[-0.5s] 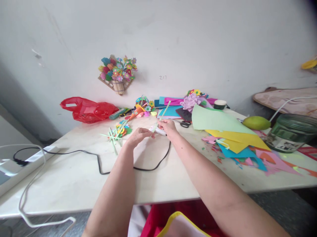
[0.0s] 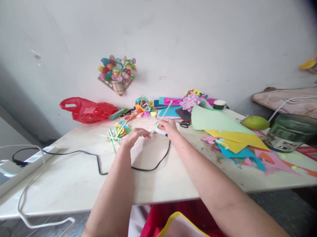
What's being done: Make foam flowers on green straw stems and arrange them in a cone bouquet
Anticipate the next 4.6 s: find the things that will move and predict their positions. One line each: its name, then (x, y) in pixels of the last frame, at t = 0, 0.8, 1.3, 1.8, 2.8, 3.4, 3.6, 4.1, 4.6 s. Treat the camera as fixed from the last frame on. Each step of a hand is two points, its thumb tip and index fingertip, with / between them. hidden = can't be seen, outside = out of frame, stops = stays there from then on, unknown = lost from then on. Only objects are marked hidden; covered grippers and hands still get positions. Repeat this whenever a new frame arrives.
pale green straw stem: (162, 117) (156, 121) (155, 123) (154, 125) (147, 139) (145, 140) stops
left hand: (147, 132)/(151, 135) (153, 133)/(153, 135) (152, 132)/(152, 134) (153, 131)/(152, 133) stops
right hand: (158, 120)/(161, 125) (152, 123)/(157, 128) (152, 123)/(156, 129) (152, 124)/(156, 131) (153, 122)/(158, 129) (153, 121)/(157, 129) (152, 122)/(157, 130) (154, 121)/(157, 128) (153, 124)/(154, 127)

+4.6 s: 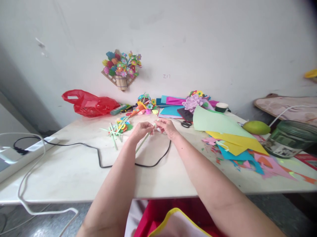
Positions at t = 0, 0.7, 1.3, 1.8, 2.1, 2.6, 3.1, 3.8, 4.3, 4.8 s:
pale green straw stem: (146, 137) (146, 136) (147, 136) (148, 137) (148, 138) (151, 137) (160, 127) (163, 122) (165, 121) hidden
right hand: (155, 122)/(156, 125) (159, 120)/(160, 123) (157, 117)/(157, 125) (156, 121)/(161, 127) (154, 123)/(159, 128) (161, 116)/(161, 123) (169, 113)/(168, 122) (166, 114)/(167, 122) (163, 116)/(165, 123) unknown

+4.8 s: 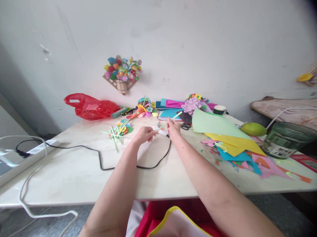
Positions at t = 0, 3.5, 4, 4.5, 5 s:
foam flower bouquet in orange cone: (143, 107) (144, 105) (145, 101) (138, 101) (138, 105)
left hand: (158, 132)/(154, 136) (129, 117)/(128, 118) (146, 105)/(147, 110) (145, 109)/(139, 109) (146, 115)/(139, 114)

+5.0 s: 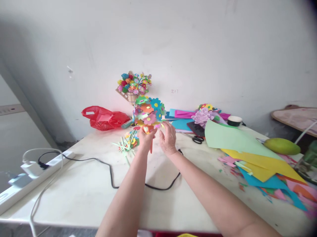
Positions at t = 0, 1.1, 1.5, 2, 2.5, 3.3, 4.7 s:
foam flower bouquet in orange cone: (150, 118) (151, 127) (152, 129) (153, 130) (153, 129) (155, 126) (154, 126)
left hand: (157, 129)/(150, 128) (155, 135)/(156, 134) (150, 134)/(159, 136) (147, 132)/(159, 140) (153, 136)/(158, 139) (161, 136)/(159, 137) (155, 133)/(157, 136)
right hand: (162, 131)/(161, 122) (168, 130)/(163, 131) (160, 133)/(159, 131) (161, 134)/(160, 134) unknown

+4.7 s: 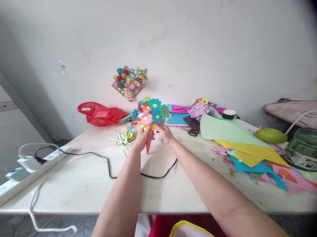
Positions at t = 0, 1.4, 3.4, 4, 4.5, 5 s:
foam flower bouquet in orange cone: (150, 119) (140, 124) (145, 125) (145, 125) (143, 125) (143, 122)
white hot glue gun: (158, 136) (168, 123) hidden (160, 126) (163, 125) (166, 124)
left hand: (151, 125)/(153, 129) (136, 122)/(146, 127) (143, 124)/(150, 127) stops
right hand: (156, 124)/(152, 126) (165, 130)/(167, 134) unknown

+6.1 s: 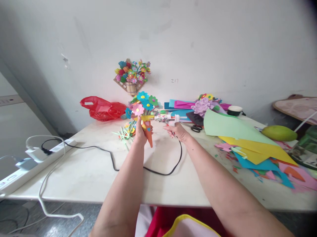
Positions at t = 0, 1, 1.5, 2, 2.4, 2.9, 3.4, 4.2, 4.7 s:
white hot glue gun: (168, 119) (183, 116) (173, 118) (172, 118) (171, 118) (164, 119) stops
left hand: (138, 116)/(150, 123) (154, 124)/(144, 120) (153, 125)/(145, 121) (153, 125)/(147, 124) stops
right hand: (164, 128)/(168, 129) (177, 120)/(177, 123) (169, 125)/(171, 127) (166, 125)/(169, 127) (166, 125)/(168, 127) (160, 126)/(163, 127) (161, 124)/(164, 122) stops

